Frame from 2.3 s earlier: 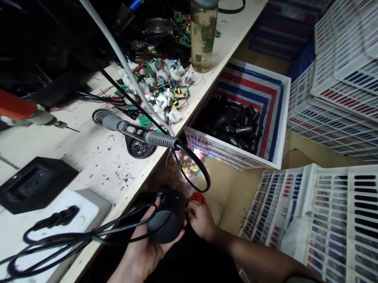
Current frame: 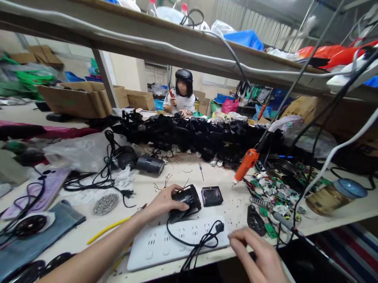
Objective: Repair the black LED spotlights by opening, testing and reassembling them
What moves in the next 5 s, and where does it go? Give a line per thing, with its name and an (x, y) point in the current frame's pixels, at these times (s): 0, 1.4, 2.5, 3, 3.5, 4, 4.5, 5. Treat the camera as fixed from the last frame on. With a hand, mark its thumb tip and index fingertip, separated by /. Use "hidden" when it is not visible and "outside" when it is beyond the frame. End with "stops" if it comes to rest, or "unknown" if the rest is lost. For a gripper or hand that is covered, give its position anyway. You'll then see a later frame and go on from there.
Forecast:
black LED spotlight with power cord: (185, 202) (172, 199) (173, 206) (172, 208) (172, 208) (173, 192) (181, 202) (183, 205)
left hand: (187, 206)/(185, 192) (173, 207)/(173, 186) (177, 216)/(172, 189) (176, 215)/(171, 189) (174, 218)/(170, 190) (178, 209)/(175, 188) (177, 194)/(183, 198) (179, 187)/(188, 191)

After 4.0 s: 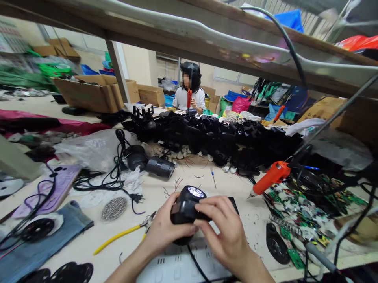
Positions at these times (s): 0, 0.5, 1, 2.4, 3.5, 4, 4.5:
black LED spotlight with power cord: (188, 208) (196, 217) (198, 220) (195, 227) (198, 218) (196, 219) (186, 221)
black curved spotlight housing cover: hidden hidden (202, 219) hidden (202, 215) (200, 216) (225, 175)
left hand: (193, 227)/(189, 198) (192, 208)/(197, 211) (193, 199)/(202, 202) (186, 197)/(204, 213) (187, 199)/(206, 208) (188, 200)/(201, 208) (182, 202)/(194, 207)
right hand: (203, 219)/(196, 209) (211, 189)/(206, 191) (196, 250)/(205, 193) unknown

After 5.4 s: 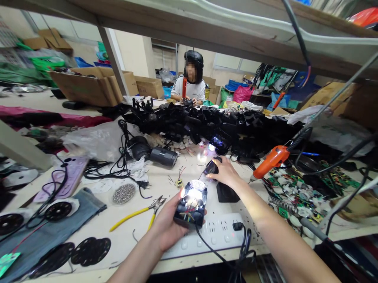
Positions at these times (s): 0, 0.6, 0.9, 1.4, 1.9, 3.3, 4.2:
black LED spotlight with power cord: (191, 204) (200, 212) (200, 213) (202, 210) (202, 204) stops
left hand: (186, 191)/(197, 196) (192, 192)/(208, 204) (190, 192)/(207, 205) (193, 190)/(210, 202) (193, 187)/(207, 193) (196, 184)/(202, 202) (197, 188)/(203, 197)
right hand: (208, 176)/(212, 161) (244, 212)/(236, 212) (231, 212)/(224, 212) (222, 204)/(214, 203) (220, 201)/(214, 202) (223, 204)/(217, 209) (225, 210)/(217, 215)

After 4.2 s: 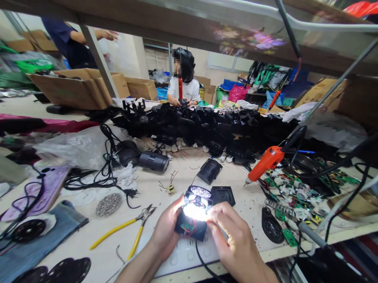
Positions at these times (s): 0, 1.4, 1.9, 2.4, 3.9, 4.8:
black LED spotlight with power cord: (194, 213) (191, 211) (191, 211) (190, 211) (193, 211) (188, 209)
left hand: (187, 195)/(194, 206) (186, 197)/(197, 199) (186, 195)/(196, 199) (187, 196)/(192, 198) (185, 192)/(195, 206) (178, 191)/(191, 199)
right hand: (216, 221)/(207, 227) (213, 226)/(201, 230) (212, 224)/(202, 229) (212, 222)/(207, 226) (214, 213)/(208, 211) (201, 234)/(201, 232)

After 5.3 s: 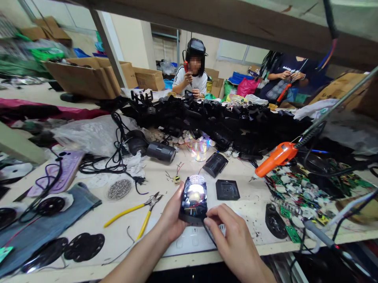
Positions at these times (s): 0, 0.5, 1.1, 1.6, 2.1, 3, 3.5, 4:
left hand: (186, 183)/(198, 193) (192, 182)/(208, 195) (197, 186)/(207, 197) (198, 187)/(206, 197) unknown
right hand: (210, 217)/(206, 221) (215, 197)/(212, 202) (209, 194)/(212, 203) (210, 196)/(213, 206) (210, 193)/(211, 202) (208, 194)/(213, 205) (210, 192)/(207, 199) (212, 190)/(207, 197)

